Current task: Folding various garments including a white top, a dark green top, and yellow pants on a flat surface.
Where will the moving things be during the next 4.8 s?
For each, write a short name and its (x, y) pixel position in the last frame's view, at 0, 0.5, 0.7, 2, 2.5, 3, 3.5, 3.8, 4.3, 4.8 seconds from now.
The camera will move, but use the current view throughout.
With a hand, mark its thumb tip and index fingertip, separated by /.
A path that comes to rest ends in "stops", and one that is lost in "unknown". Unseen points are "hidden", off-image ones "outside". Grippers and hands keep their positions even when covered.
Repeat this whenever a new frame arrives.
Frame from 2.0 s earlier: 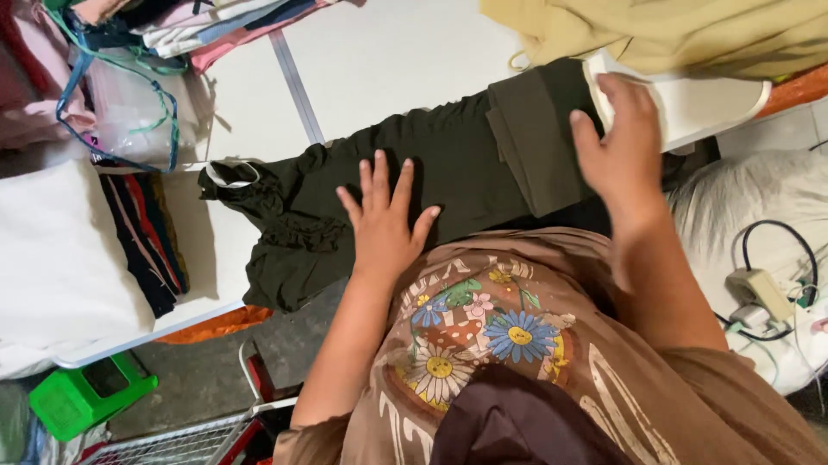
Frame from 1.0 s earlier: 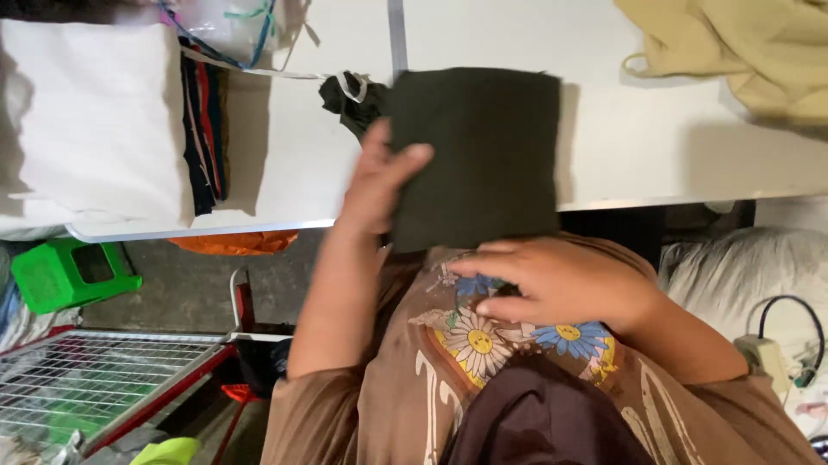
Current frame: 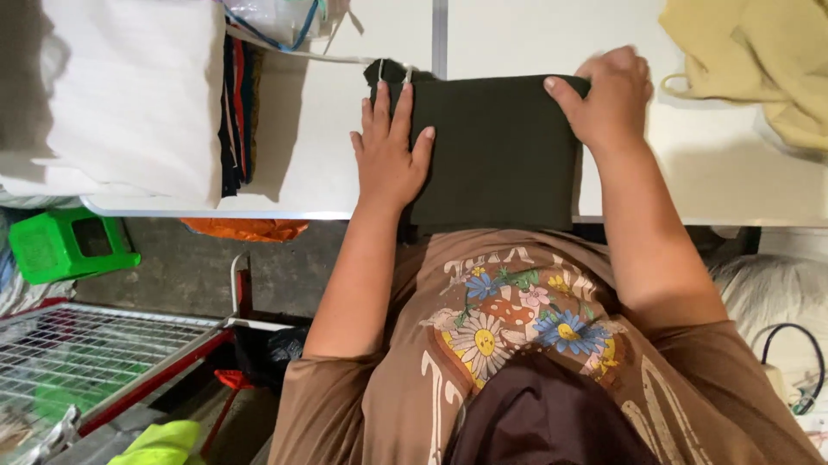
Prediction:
dark green top: (485, 152) (468, 154) (467, 154) (512, 127) (513, 126) (521, 124) (516, 125) (511, 125) (511, 134) (517, 134)
left hand: (428, 131)/(407, 85) (391, 141)/(351, 110) (365, 148)/(338, 116) (404, 168)/(388, 146) (387, 154)/(374, 123) (423, 14)/(414, 13) (470, 87)/(450, 43) (463, 88)/(443, 46) (444, 140)/(394, 126) (270, 182)/(275, 177)
right hand: (553, 83)/(582, 74) (544, 126)/(588, 84) (539, 148)/(572, 128) (560, 223)/(574, 207) (568, 212)/(568, 194) (510, 197)/(521, 149) (512, 195)/(522, 148) (537, 182)/(545, 137) (575, 173)/(610, 144) (584, 175)/(619, 144)

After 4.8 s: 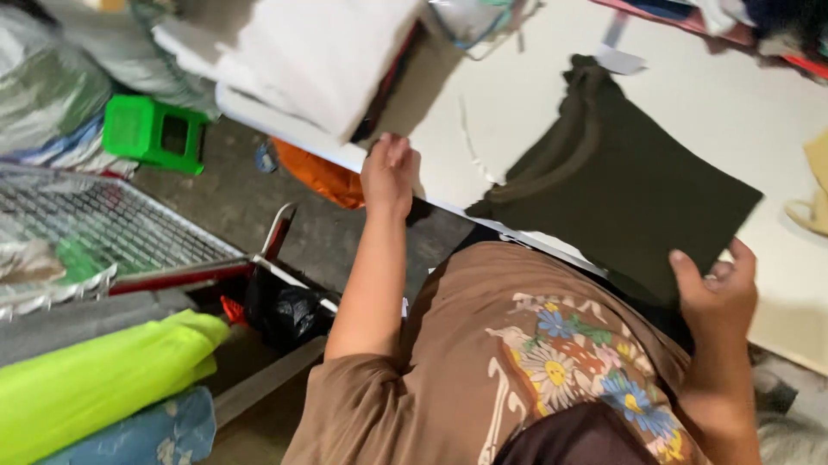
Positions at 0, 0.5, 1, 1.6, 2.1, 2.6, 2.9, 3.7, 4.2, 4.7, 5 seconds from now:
dark green top: (627, 194) (623, 190) (627, 193) (633, 198) (664, 207) (688, 132) (452, 65) (408, 78) stops
stack of folded clothes with white top: (304, 52) (300, 59) (344, 76) (434, 103) (394, 102) stops
left hand: (386, 140)/(388, 138) (344, 120)/(348, 113) (399, 158)/(372, 143) (476, 230)/(466, 217) (566, 191)/(602, 203) (560, 106)/(593, 101) (341, 59)/(378, 41) (355, 70)/(282, 30) (411, 69)/(367, 19) (304, 92)/(248, 73) (548, 219)/(553, 181)
right hand: (680, 256)/(724, 243) (680, 257)/(724, 246) (680, 258)/(721, 248) (696, 258)/(695, 257) (714, 268)/(697, 231) (816, 236)/(800, 195) (529, 126)/(545, 83) (471, 148)/(499, 78) (449, 135)/(481, 65) (551, 133)/(565, 103) (572, 143)/(578, 125)

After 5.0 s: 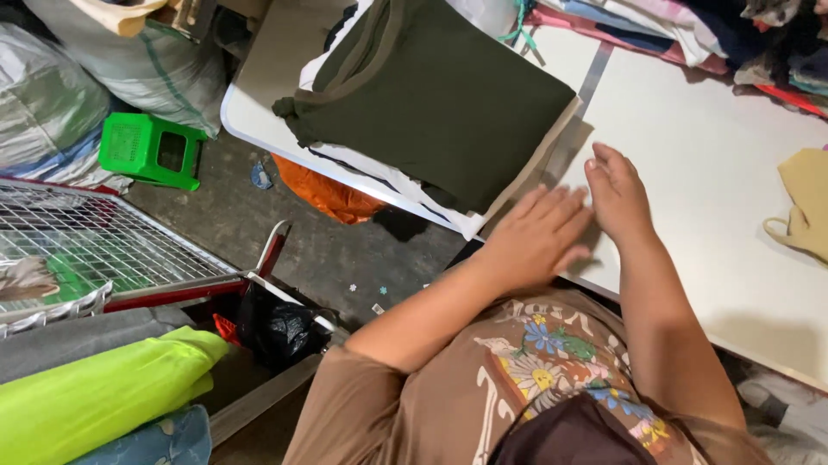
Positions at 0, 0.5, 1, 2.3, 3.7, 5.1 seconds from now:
dark green top: (437, 103) (394, 82) (306, 49) (397, 25) stops
stack of folded clothes with white top: (433, 119) (391, 101) (310, 72) (589, 71) stops
pale yellow garment: (805, 204) (805, 204) (805, 204) (805, 204) outside (674, 179)
left hand: (572, 240)/(579, 204) (482, 160)/(481, 136) (408, 115)/(402, 87) (600, 243)/(593, 192) (633, 264)/(651, 266) (415, 34)/outside
right hand: (591, 166)/(595, 149) (578, 188)/(588, 172) (581, 190)/(591, 174) (621, 223)/(632, 202) (694, 303)/(709, 305) outside

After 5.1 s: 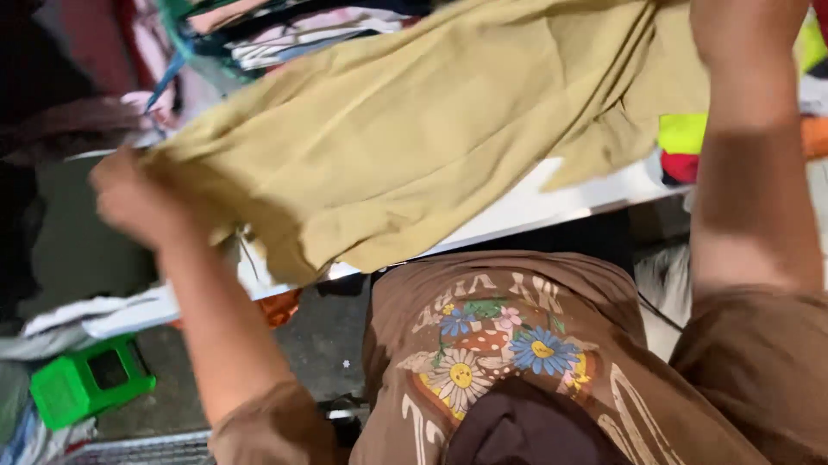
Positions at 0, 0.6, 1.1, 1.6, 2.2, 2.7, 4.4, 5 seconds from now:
pale yellow garment: (440, 129) (455, 129) (470, 133) (482, 151) (459, 164) (454, 162) (445, 129) (465, 167)
left hand: (162, 178)/(135, 152) (313, 226)/(273, 210) (343, 254)/(314, 242) (172, 213)/(179, 220) (355, 239)/(341, 222) (335, 238)/(334, 229) (241, 258)/(249, 234) (205, 282)/(193, 270)
right hand: (689, 33)/outside (698, 130)/(722, 96) (634, 161)/(673, 137) unknown

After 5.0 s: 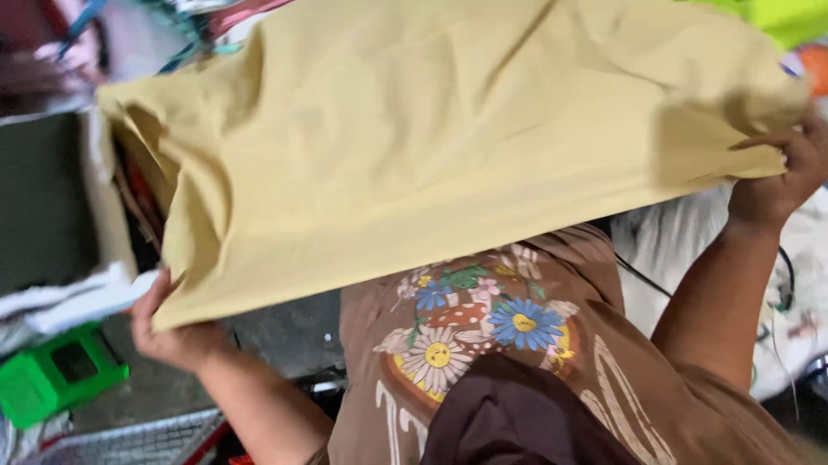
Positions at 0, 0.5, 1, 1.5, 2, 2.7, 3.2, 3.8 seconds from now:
pale yellow garment: (440, 142) (440, 128) (451, 117) (445, 123) (456, 120) (450, 111) (458, 118) (451, 116)
left hand: (170, 286)/(155, 274) (126, 235)/(127, 227) (232, 206)/(191, 196) (271, 222)/(229, 204) (269, 225)/(229, 205) (431, 138)/(430, 108) (422, 137)/(418, 113) (493, 196)/(496, 188)
right hand: (746, 140)/(744, 140) (825, 78)/(814, 80) (738, 92)/(759, 83) (671, 126)/(684, 120) (787, 136)/(809, 109) (545, 133)/(542, 116) unknown

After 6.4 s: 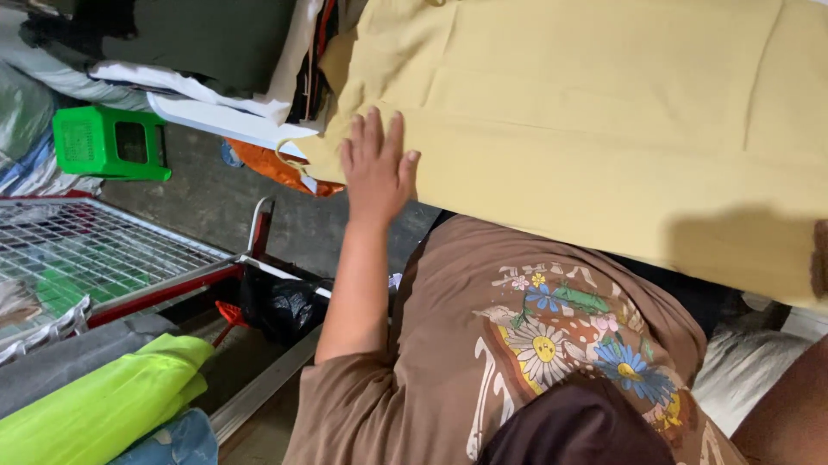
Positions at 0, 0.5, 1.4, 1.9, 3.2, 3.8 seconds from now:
pale yellow garment: (595, 129) (615, 146) (625, 173) (658, 206) (558, 189) (566, 191)
left hand: (412, 152)/(395, 114) (458, 91)/(464, 47) (422, 57)/(427, 42) (394, 147)/(403, 135) (315, 132)/(282, 124) (331, 104)/(324, 81)

